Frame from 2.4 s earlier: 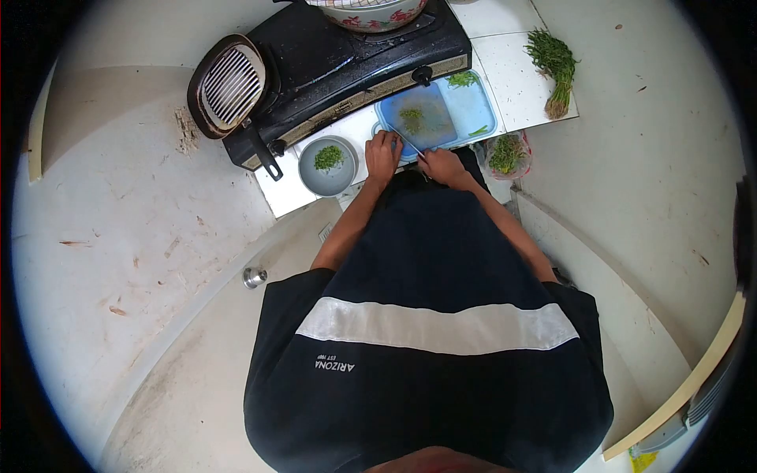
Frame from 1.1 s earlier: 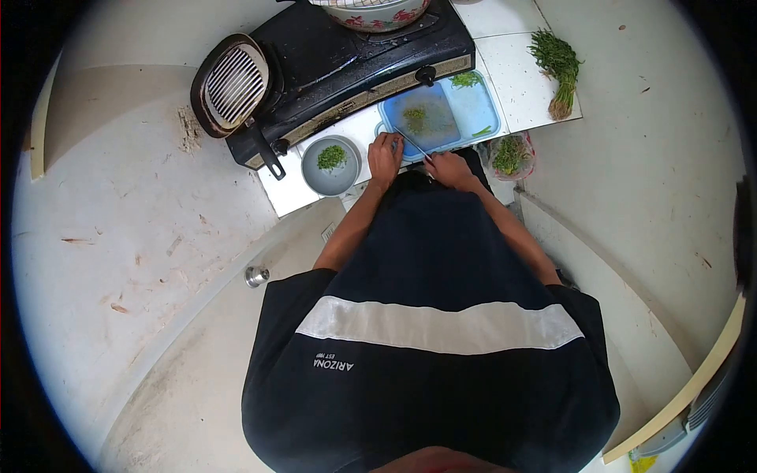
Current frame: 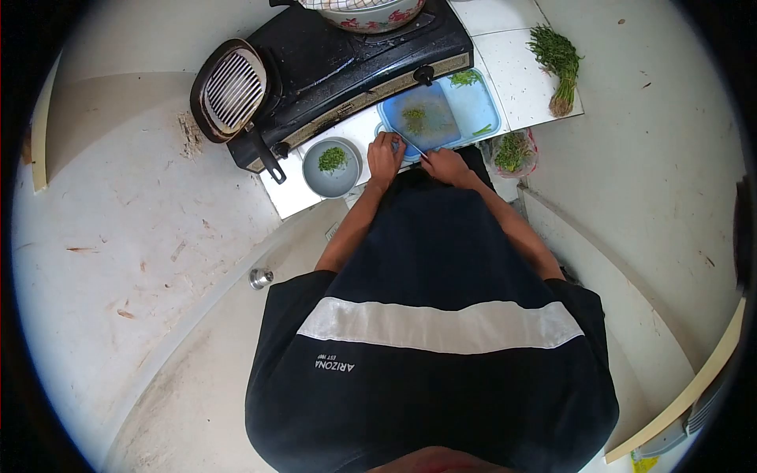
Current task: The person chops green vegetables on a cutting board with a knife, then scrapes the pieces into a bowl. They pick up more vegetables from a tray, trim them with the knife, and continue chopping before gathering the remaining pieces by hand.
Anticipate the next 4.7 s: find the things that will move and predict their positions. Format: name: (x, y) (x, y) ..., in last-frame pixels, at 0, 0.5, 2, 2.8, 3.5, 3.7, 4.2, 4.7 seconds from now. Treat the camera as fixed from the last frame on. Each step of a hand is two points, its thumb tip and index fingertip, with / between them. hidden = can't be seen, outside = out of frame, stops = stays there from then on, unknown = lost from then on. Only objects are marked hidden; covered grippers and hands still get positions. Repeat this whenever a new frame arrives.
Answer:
kitchen knife: (414, 147) (418, 143) (422, 148) (425, 130) (446, 141) (472, 149) (504, 163) (504, 164)
left hand: (402, 143)/(398, 140) (401, 143)/(398, 140) (399, 139)/(391, 137) (408, 139)/(406, 120) (413, 130)/(418, 111) (441, 126)/(445, 117) (488, 133)/(492, 127) (482, 133)/(486, 125)
right hand: (421, 161)/(432, 162) (426, 160)/(437, 161) (433, 165)/(444, 164) (434, 142)/(445, 139) (456, 161)/(469, 166) (474, 167)/(482, 177) (500, 177)/(498, 189) (499, 178)/(499, 191)

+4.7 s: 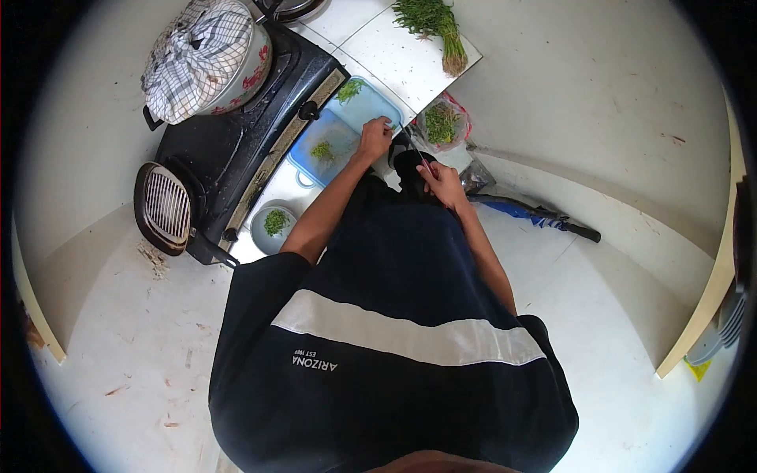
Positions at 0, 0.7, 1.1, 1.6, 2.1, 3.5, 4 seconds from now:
kitchen knife: (419, 153) (362, 152) (344, 167) (338, 161) (318, 165) (326, 164) (344, 161)
green vegetable stems: (388, 125) (321, 162) (306, 193) (314, 207) (295, 208) (298, 186) (317, 169)
left hand: (389, 131)/(390, 122) (328, 163)/(324, 156) (309, 190)/(305, 185) (315, 202)/(310, 198) (300, 206)/(295, 201) (303, 184)/(300, 179) (324, 172)/(318, 166)
right hand: (419, 169)/(427, 179) (384, 158)/(390, 150) (363, 161)/(360, 152) (355, 156)/(354, 147) (330, 172)/(335, 162) (338, 173)/(343, 163) (360, 165)/(365, 156)

